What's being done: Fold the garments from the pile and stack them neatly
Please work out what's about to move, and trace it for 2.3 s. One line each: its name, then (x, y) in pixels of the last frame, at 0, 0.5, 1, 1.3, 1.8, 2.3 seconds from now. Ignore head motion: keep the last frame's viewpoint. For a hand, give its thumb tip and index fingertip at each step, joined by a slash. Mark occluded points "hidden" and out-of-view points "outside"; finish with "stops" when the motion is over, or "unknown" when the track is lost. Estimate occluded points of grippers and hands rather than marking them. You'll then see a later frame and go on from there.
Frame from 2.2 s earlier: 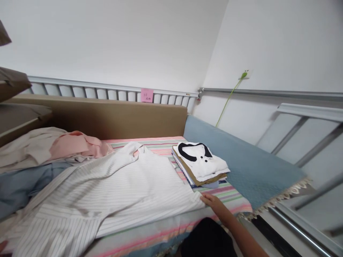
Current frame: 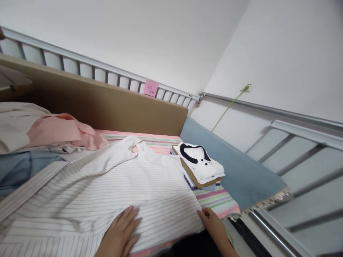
white pinstriped shirt: (115, 196) (118, 202) (123, 185) (110, 181) (102, 181) (117, 179)
left hand: (136, 236)/(143, 220) (137, 236)/(141, 226) (125, 211)/(127, 203) (91, 193)/(99, 184) (85, 192)/(93, 178) (84, 196)/(90, 180)

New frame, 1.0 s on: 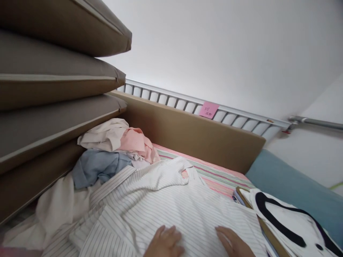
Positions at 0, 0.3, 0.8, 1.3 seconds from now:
white pinstriped shirt: (174, 214) (164, 203) (157, 198) (166, 202)
left hand: (179, 255)/(182, 246) (150, 209)/(156, 202) (144, 204)/(150, 192) (140, 205)/(146, 191)
right hand: (216, 225)/(212, 223) (171, 173)/(167, 171) (148, 159)/(144, 158) (187, 165)/(190, 160)

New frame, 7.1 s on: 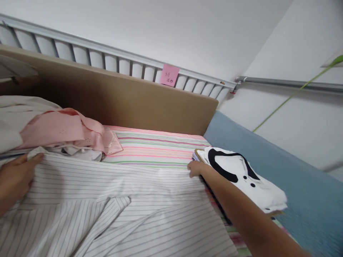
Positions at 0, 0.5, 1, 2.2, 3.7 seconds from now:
white pinstriped shirt: (129, 211) (124, 211) (114, 222) (104, 239) (116, 221)

